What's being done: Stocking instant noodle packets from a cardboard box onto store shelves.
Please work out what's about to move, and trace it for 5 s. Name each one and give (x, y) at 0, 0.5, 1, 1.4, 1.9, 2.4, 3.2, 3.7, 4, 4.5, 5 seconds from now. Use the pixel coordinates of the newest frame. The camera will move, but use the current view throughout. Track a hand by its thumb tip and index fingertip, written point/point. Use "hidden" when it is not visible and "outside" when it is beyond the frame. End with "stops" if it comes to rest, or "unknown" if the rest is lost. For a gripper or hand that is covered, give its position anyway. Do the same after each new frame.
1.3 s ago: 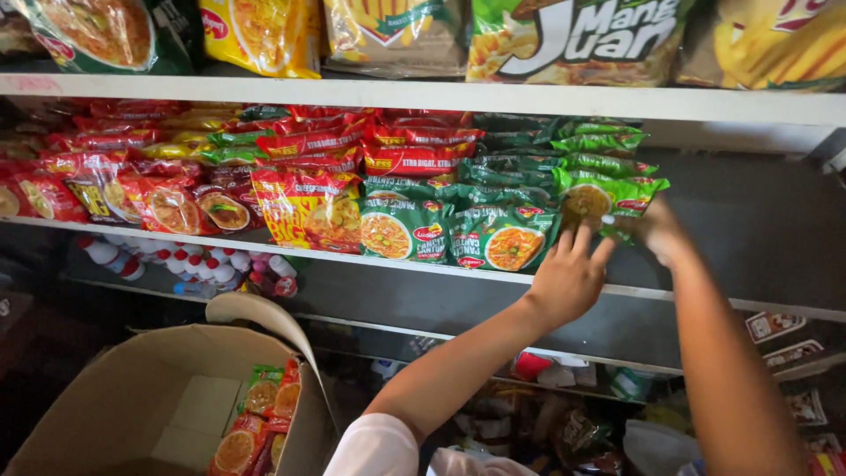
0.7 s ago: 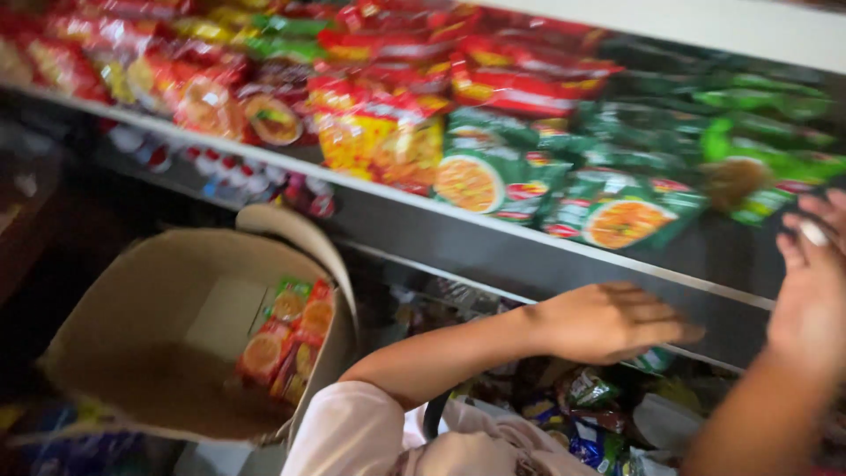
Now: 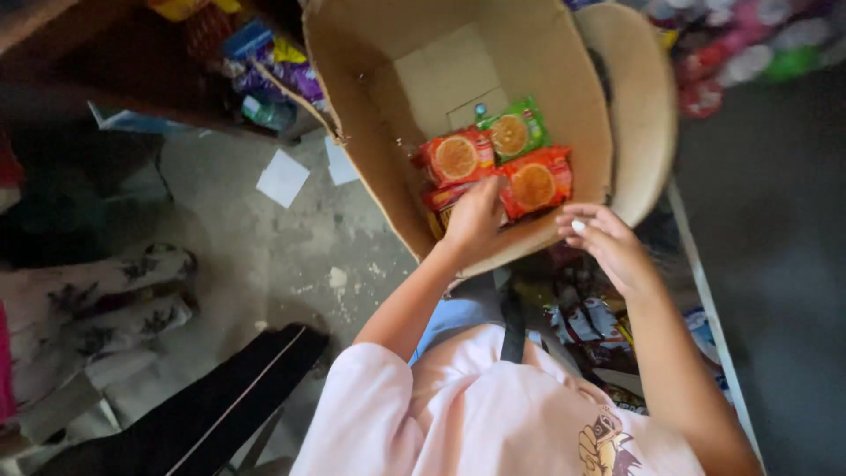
orange noodle packet: (457, 157) (457, 157) (479, 143) (471, 153) (480, 132) (547, 188) outside outside outside outside hidden
orange noodle packet: (535, 182) (535, 182) (545, 171) (527, 189) (523, 178) (564, 209) outside outside outside outside hidden
left hand: (500, 204)/(504, 183) (468, 155)/(449, 155) (482, 155)/(467, 146) (466, 165)/(451, 153) (464, 154)/(463, 134) (534, 180)/(532, 163) outside outside outside outside outside
right hand: (583, 228)/(572, 212) (549, 193)/(547, 183) (557, 177)/(589, 145) (540, 185)/(556, 169) (550, 163)/(549, 152) (607, 190)/(609, 185) outside outside outside outside unknown

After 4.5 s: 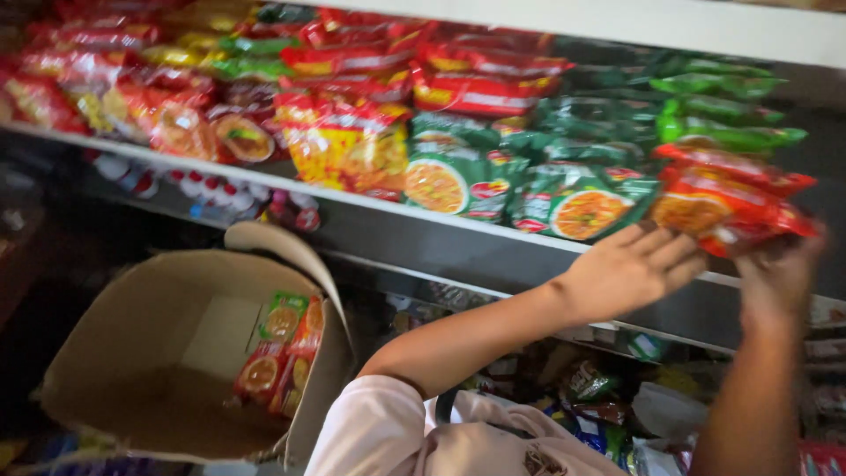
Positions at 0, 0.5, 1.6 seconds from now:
orange noodle packet: (308, 328) (308, 328) (318, 302)
left hand: (662, 278)/(698, 259) (444, 328)/(457, 308) (316, 318)/(304, 320)

